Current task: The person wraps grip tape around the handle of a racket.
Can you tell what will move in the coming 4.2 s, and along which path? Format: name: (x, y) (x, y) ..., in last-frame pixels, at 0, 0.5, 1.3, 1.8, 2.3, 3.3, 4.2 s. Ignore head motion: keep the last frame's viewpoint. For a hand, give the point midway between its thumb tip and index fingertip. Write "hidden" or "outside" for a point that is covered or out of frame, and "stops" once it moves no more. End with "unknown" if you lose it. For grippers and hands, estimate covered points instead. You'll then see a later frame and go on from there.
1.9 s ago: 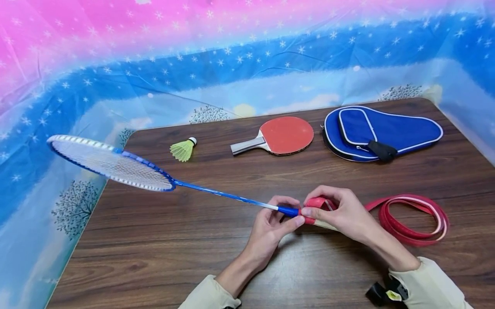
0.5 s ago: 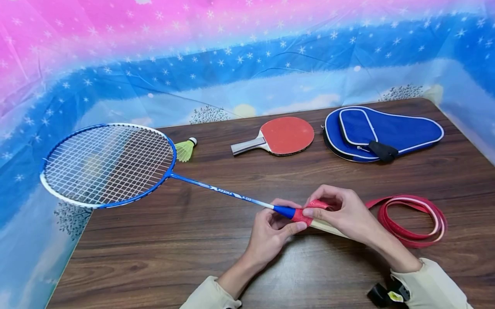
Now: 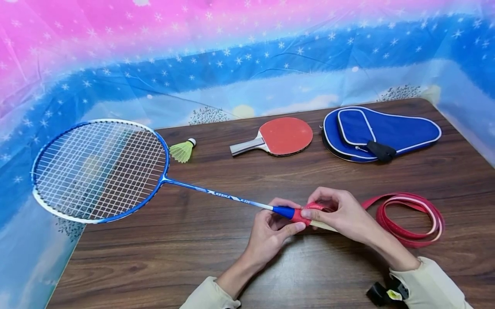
blue and white badminton racket: (190, 187) (197, 185) stops
left hand: (294, 213) (277, 200) (273, 205) (274, 206) (275, 207) (276, 204) (278, 204)

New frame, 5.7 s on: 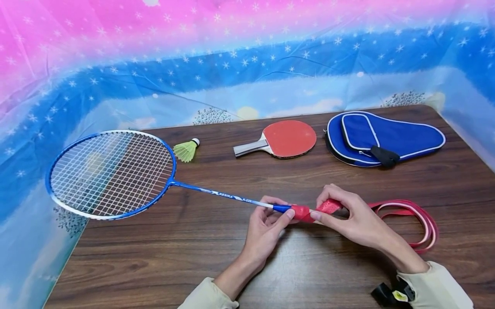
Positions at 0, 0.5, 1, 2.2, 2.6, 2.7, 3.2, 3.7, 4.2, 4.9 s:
blue and white badminton racket: (197, 189) (201, 187) (203, 184) (203, 182) (203, 181) (203, 180) (205, 177) (201, 180) (203, 179) (199, 181)
left hand: (283, 206) (288, 209) (287, 209) (287, 207) (290, 208) (289, 208) (291, 211) stops

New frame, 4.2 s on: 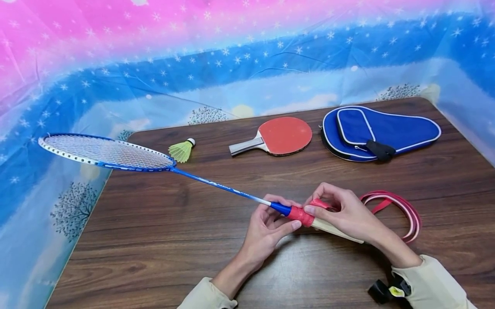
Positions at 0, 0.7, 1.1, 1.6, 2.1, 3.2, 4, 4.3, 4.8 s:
blue and white badminton racket: (198, 179) (194, 181) (194, 181) (194, 180) (193, 179) (188, 189) (195, 188) (191, 189) (196, 182)
red grip tape: (319, 204) (322, 206) (329, 203) (327, 202) (322, 205) (324, 205) (329, 201) (329, 203) (327, 206)

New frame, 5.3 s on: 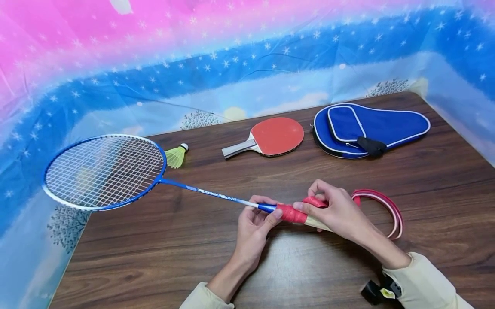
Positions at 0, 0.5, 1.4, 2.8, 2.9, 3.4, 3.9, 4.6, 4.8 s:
blue and white badminton racket: (187, 187) (190, 187) (191, 190) (182, 196) (182, 196) (182, 197) (182, 197) (172, 203) (170, 204)
right hand: (297, 201) (298, 207) (301, 211) (304, 202) (303, 202) (300, 205) (298, 203) (295, 206) (294, 206)

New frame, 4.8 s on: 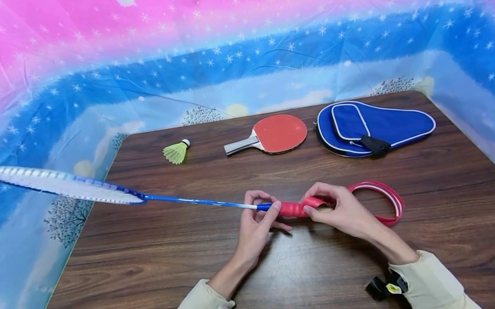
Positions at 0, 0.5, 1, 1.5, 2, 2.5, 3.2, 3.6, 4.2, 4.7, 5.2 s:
blue and white badminton racket: (172, 200) (172, 193) (178, 191) (178, 192) (179, 191) (180, 186) (165, 162) (160, 172) (167, 172) (170, 162) (175, 162)
red grip tape: (315, 203) (316, 202) (318, 206) (321, 205) (320, 198) (315, 209) (306, 214) (311, 212) (308, 210) (306, 213) (307, 220)
left hand: (269, 198) (268, 198) (268, 198) (269, 199) (270, 199) (269, 201) (262, 200) (262, 202) (262, 202) (257, 202) (258, 202)
right hand: (297, 203) (296, 202) (297, 206) (305, 208) (303, 201) (298, 208) (285, 213) (294, 216) (292, 211) (289, 212) (289, 219)

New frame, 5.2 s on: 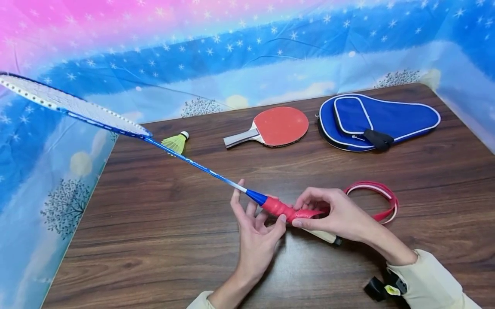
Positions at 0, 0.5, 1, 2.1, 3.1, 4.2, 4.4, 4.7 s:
red grip tape: (308, 214) (311, 209) (310, 211) (308, 210) (310, 211) (314, 211) (316, 207) (316, 204)

